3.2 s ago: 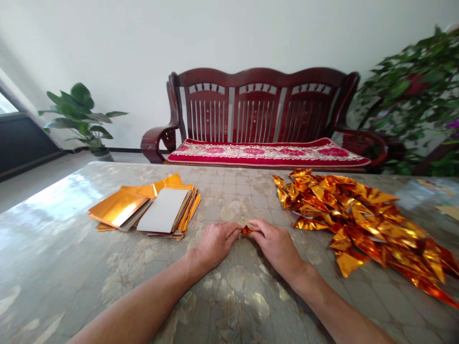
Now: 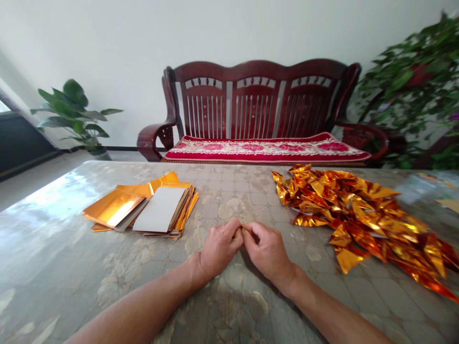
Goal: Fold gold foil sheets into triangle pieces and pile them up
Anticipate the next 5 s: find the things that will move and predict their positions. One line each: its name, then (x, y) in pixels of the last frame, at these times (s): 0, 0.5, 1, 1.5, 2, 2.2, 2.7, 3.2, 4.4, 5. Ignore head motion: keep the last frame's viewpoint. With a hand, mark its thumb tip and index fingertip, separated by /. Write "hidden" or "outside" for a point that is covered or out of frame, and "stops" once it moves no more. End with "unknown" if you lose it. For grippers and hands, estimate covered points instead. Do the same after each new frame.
left hand: (236, 232)/(238, 239) (238, 228)/(242, 231) (234, 226)/(239, 229) (234, 225)/(241, 224) (232, 230)/(236, 230) (232, 228)/(232, 231) (234, 228)/(232, 236) (232, 234)/(235, 238) (242, 220)/(236, 216) (245, 222)/(239, 219)
right hand: (247, 230)/(241, 236) (248, 227)/(241, 227) (248, 225)/(240, 222) (250, 225)/(243, 221) (250, 227)/(242, 225) (248, 228)/(241, 226) (247, 230)/(239, 229) (246, 232)/(239, 239) (257, 220)/(246, 211) (252, 221)/(248, 223)

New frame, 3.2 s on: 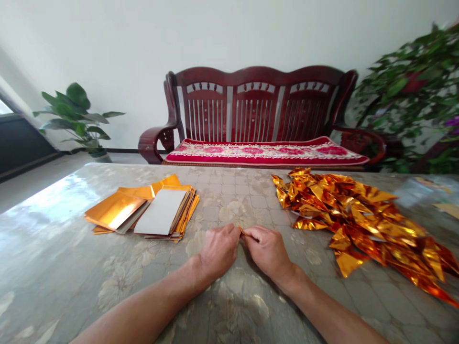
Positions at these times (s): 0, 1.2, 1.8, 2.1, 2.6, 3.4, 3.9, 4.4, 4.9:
left hand: (233, 236)/(236, 240) (243, 222)/(237, 219) (246, 224)/(240, 222) (247, 226)/(242, 225) (246, 225)/(241, 224) (245, 224)/(240, 224) (244, 222)/(239, 220) (246, 223)/(239, 217) (242, 226)/(243, 225)
right hand: (247, 234)/(240, 241) (257, 222)/(247, 214) (252, 224)/(249, 226) (253, 223)/(250, 228) (254, 222)/(250, 226) (255, 223)/(251, 226) (257, 221)/(252, 220) (255, 223)/(249, 215) (256, 224)/(248, 219)

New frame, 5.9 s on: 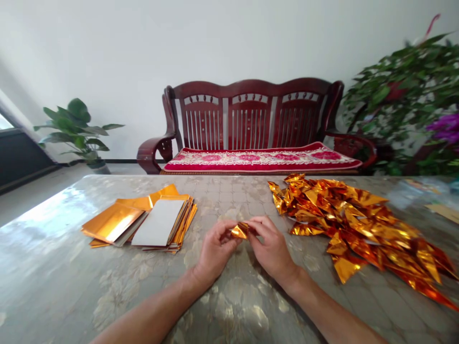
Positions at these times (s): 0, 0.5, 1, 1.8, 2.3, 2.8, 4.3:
folded gold foil piece: (242, 230) (250, 243) (248, 245) (255, 249) (242, 227) (240, 233) (248, 235)
left hand: (241, 238)/(240, 228) (236, 243)/(249, 236) (233, 244)/(243, 240) (242, 252)/(252, 252) (237, 230)/(234, 229) (232, 233)/(235, 226) (235, 238)/(242, 231)
right hand: (250, 230)/(242, 224) (246, 241)/(241, 224) (245, 242)/(239, 227) (248, 247)/(241, 236) (250, 233)/(245, 218) (252, 233)/(242, 223) (259, 227)/(252, 226)

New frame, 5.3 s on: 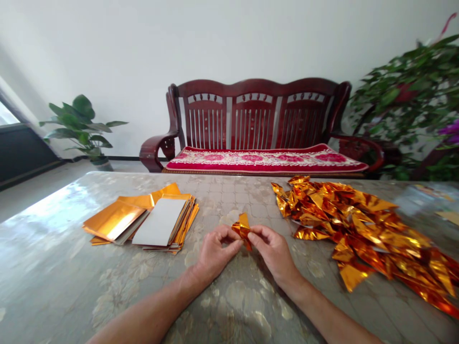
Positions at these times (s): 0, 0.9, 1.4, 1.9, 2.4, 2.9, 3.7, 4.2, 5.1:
left hand: (240, 241)/(240, 245) (241, 236)/(233, 231) (241, 231)/(237, 230) (244, 236)/(235, 234) (247, 237)/(237, 234) (251, 239)/(240, 236) (247, 234)/(237, 234) (240, 237)/(239, 233) (235, 241)/(243, 234)
right hand: (248, 232)/(246, 232) (245, 233)/(245, 236) (243, 242)/(244, 240) (242, 248)/(242, 246) (244, 238)/(249, 246) (246, 234)/(249, 240) (242, 237)/(241, 236) (255, 235)/(250, 222) (260, 235)/(250, 233)

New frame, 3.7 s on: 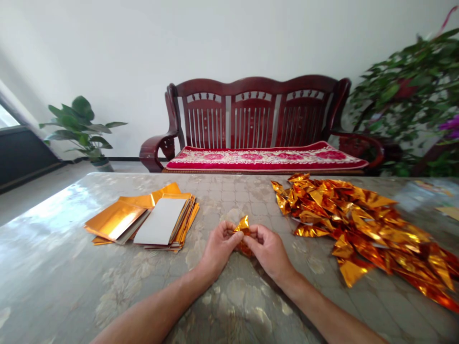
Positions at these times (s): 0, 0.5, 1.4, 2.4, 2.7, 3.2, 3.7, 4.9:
left hand: (247, 232)/(238, 232) (240, 235)/(239, 231) (236, 240)/(243, 232) (238, 243)/(244, 243) (240, 243)/(246, 241) (238, 238)/(239, 242) (236, 241)/(237, 247) (235, 242)/(238, 250)
right hand: (242, 235)/(241, 235) (255, 233)/(250, 220) (260, 233)/(250, 231) (252, 243)/(246, 244) (250, 244)/(243, 244) (250, 240)/(244, 230) (250, 241)/(243, 242) (247, 241)/(239, 246)

